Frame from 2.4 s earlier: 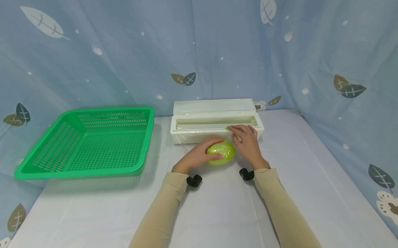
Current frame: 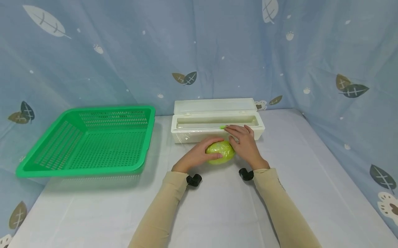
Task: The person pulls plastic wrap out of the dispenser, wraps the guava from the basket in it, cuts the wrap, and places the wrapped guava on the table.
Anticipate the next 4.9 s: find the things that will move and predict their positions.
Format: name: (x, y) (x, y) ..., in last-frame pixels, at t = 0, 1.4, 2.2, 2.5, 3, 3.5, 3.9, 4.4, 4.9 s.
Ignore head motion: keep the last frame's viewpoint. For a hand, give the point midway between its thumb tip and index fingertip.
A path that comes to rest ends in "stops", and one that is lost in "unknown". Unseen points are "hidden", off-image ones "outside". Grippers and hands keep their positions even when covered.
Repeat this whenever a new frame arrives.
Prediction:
green slide cutter tab: (223, 127) (218, 128) (214, 127) stops
left hand: (222, 148) (221, 149) (222, 149) (221, 149) (220, 148) (220, 146) (218, 145) (208, 138) (196, 133)
right hand: (226, 133) (224, 137) (222, 132) (221, 134) (223, 136) (217, 144) (212, 151) (210, 153) (210, 154)

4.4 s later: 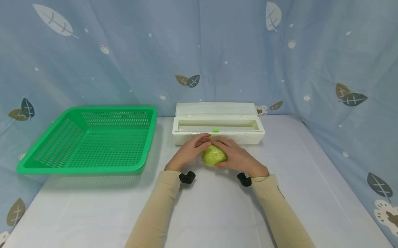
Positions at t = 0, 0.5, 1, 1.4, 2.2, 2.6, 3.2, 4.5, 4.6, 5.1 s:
left hand: (209, 140) (198, 136) (200, 128) (205, 129) (219, 131) (219, 131) (219, 131) (210, 129) stops

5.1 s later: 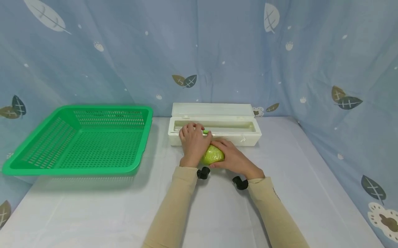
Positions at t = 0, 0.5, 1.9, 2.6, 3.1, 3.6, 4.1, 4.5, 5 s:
green slide cutter tab: (206, 132) (205, 132) (204, 132) (204, 132) (202, 132) (198, 132) (195, 132) (192, 131) (191, 131)
left hand: (205, 132) (204, 132) (199, 128) (197, 129) (194, 128) (189, 128) (184, 127) (180, 128) (180, 128)

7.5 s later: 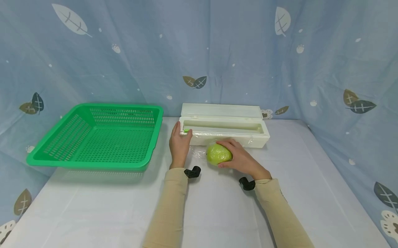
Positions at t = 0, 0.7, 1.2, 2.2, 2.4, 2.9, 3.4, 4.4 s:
left hand: (183, 125) (182, 125) (181, 125) (170, 126) (167, 130) (177, 143) (188, 146) (191, 145)

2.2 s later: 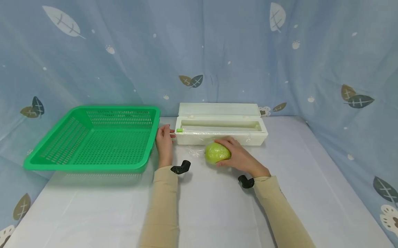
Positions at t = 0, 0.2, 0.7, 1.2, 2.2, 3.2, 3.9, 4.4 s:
clear plastic wrap sheet: (211, 148) (211, 148) (210, 149) (210, 150) (211, 150) (212, 151) (216, 150) (219, 151)
left hand: (166, 126) (164, 130) (175, 143) (186, 146) (189, 144) (196, 145) (211, 148) (215, 155)

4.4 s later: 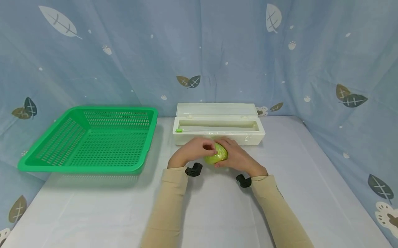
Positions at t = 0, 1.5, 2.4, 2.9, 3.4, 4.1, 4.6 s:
left hand: (213, 155) (221, 157) (205, 149) (212, 151) (219, 148) stops
right hand: (213, 154) (212, 153) (213, 152) (213, 152) (213, 152) (224, 139) (245, 144)

